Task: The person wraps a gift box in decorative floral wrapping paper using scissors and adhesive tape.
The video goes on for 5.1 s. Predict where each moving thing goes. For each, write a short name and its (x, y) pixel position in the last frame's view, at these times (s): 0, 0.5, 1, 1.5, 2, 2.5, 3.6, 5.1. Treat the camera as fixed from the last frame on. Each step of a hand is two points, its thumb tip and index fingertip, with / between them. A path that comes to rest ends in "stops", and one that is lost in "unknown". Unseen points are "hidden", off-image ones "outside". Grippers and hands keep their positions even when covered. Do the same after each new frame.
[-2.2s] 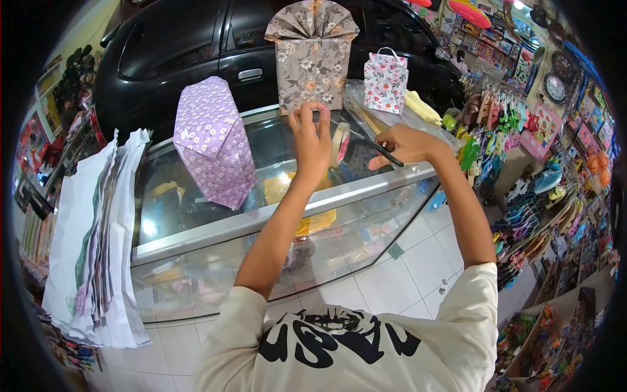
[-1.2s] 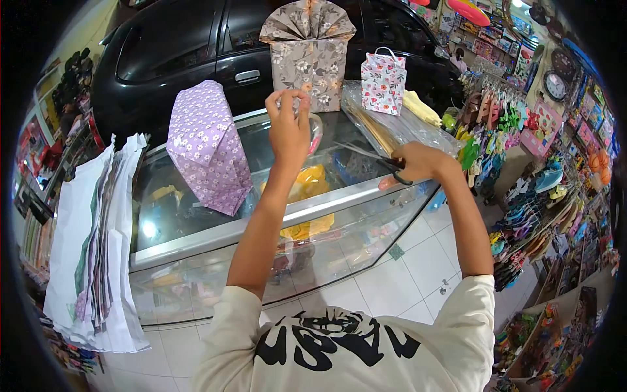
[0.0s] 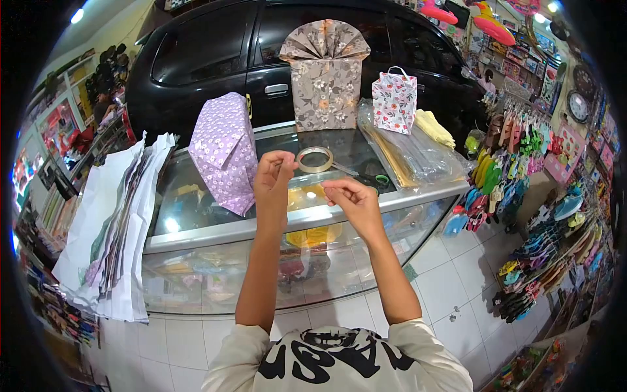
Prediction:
black and green scissors: (359, 175) (359, 175) (359, 175) (359, 175) (359, 175) (358, 177) (339, 215) (309, 205)
strip of clear tape: (308, 180) (305, 218) (279, 229) (248, 216) (249, 214) (249, 208) (278, 179) (278, 174)
left hand: (289, 157)/(289, 155) (263, 210)/(263, 209) (245, 218)/(246, 215) (218, 207)/(219, 203) (244, 213)/(220, 192) (259, 202)/(220, 189) (288, 172)/(267, 172) (284, 170)/(263, 171)
right hand: (327, 193)/(323, 183) (330, 222)/(328, 210) (290, 232)/(292, 224) (257, 215)/(261, 209) (250, 221)/(256, 201) (359, 187)/(358, 177) (331, 250)/(329, 214) (293, 236)/(297, 203)

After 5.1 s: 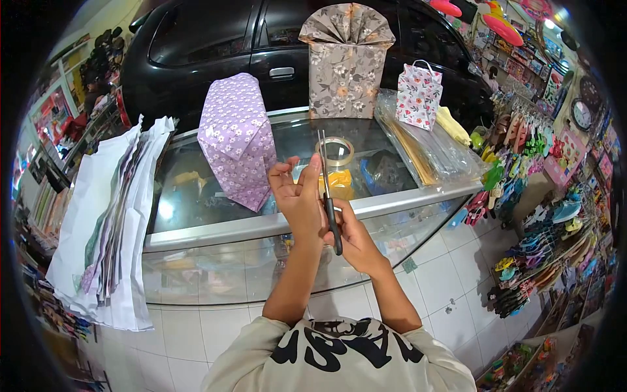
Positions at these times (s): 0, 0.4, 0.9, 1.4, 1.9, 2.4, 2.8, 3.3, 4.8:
black and green scissors: (328, 200) (329, 200) (332, 205) (321, 212) (320, 209) (334, 205) (367, 191) hidden (360, 187)
strip of clear tape: (306, 169) (306, 170) (307, 168) (288, 164) (292, 163) (292, 164) (280, 175) (261, 184) (315, 223)
left hand: (314, 165)/(289, 164) (313, 166)/(286, 165) (314, 166)/(285, 163) (296, 163)/(267, 161) (300, 162)/(275, 162) (299, 162)/(276, 161) (286, 171)/(267, 171) (270, 185)/(249, 183) (324, 229)/(301, 223)
right hand: (320, 236)/(324, 200) (320, 236)/(324, 202) (322, 246)/(323, 202) (319, 248)/(316, 216) (325, 242)/(317, 216) (329, 239)/(327, 213) (388, 208)/(376, 180) (327, 189)/(325, 182) (373, 228)/(372, 225)

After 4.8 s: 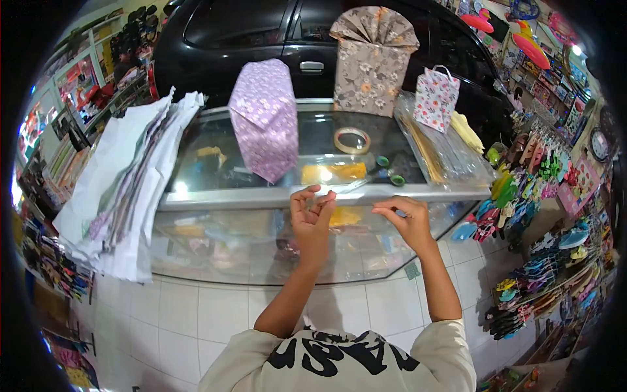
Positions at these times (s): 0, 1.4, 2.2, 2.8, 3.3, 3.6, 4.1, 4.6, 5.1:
strip of clear tape: (324, 196) hidden hidden (450, 285) (359, 284) (305, 262) (283, 170) (282, 154) (279, 121)
left hand: (332, 203)/(312, 195) (412, 280)/(407, 277) (391, 297)/(386, 292) (446, 294)/(420, 284) (346, 297)/(295, 271) (288, 267)/(240, 236) (262, 170)/(234, 152) (270, 147)/(265, 136) (268, 117)/(271, 98)
right hand: (378, 209)/(377, 207) (424, 279)/(425, 279) (401, 288)/(400, 282) (456, 282)/(450, 266) (365, 280)/(362, 267) (316, 257)/(319, 237) (299, 171)/(293, 155) (295, 162)/(292, 159) (286, 134)/(285, 132)

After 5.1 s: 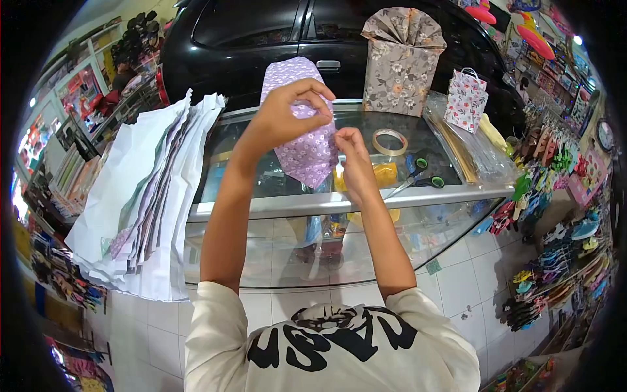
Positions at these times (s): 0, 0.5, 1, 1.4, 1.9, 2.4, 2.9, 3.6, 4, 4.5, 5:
purple floral wrapped gift box: (299, 122) (257, 126) (259, 129) (259, 129) (259, 129) (255, 125) (264, 127) (308, 118) (305, 116) (305, 121) (305, 124)
strip of clear tape: (333, 125) (240, 137) (261, 138) (283, 144) (303, 111) hidden hidden hidden hidden hidden hidden
left hand: (329, 122)/(329, 101) (229, 151)/(216, 138) (243, 152)/(229, 143) (269, 153)/(257, 144) (260, 151)/(244, 133) (261, 145)/(254, 127) (256, 151)/(255, 127) (303, 140)/(306, 119) (304, 136)/(303, 117) (293, 136)/(301, 115) (292, 136)/(303, 114)
right hand: (337, 139)/(335, 136) (253, 135)/(257, 130) (287, 139)/(284, 138) (307, 140)/(308, 145) (300, 143)/(314, 116) (287, 136)/(287, 113) (290, 135)/(288, 108) (337, 130)/(342, 109) (330, 134)/(354, 119) (311, 135)/(335, 133) (307, 134)/(330, 131)

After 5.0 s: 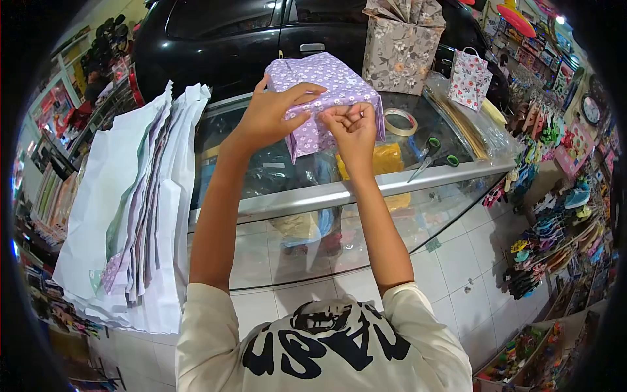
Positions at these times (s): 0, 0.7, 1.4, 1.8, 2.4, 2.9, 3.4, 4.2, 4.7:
left hand: (308, 118)/(318, 93) (307, 116)/(319, 91) (307, 116)/(320, 93) (312, 116)/(316, 97) (316, 114)/(319, 99) (326, 111)/(318, 102) (277, 146)/(285, 107) (311, 127)/(297, 98) (315, 125)/(299, 92)
right hand: (324, 115)/(350, 111) (316, 114)/(343, 115) (331, 111)/(342, 110) (343, 109)/(353, 108) (365, 106)/(379, 91) (357, 106)/(361, 92) (400, 124)/(392, 92) (356, 121)/(355, 88) (350, 120)/(355, 88)

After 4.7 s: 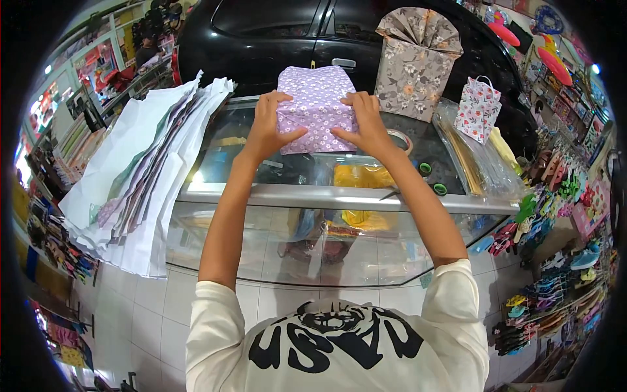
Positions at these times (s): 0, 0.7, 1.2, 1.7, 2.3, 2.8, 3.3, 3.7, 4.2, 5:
roll of clear tape: (397, 142) (397, 142) (397, 142) (391, 140) (392, 187) (347, 258) (372, 265) (429, 244) (446, 237) (453, 207)
left hand: (302, 131)/(290, 99) (306, 130)/(275, 94) (311, 132)/(276, 91) (304, 144)/(276, 119) (365, 195)/(371, 178) (338, 272)/(339, 248) (352, 278)/(353, 259) (414, 260)/(416, 242) (434, 252)/(440, 238) (427, 214)/(430, 207)
right hand: (335, 131)/(344, 101) (331, 129)/(371, 87) (334, 130)/(368, 87) (395, 154)/(395, 150) (407, 211)/(414, 188) (363, 268)/(365, 254) (386, 277)/(390, 261) (435, 252)/(435, 238) (448, 243)/(445, 231) (444, 185)/(437, 180)

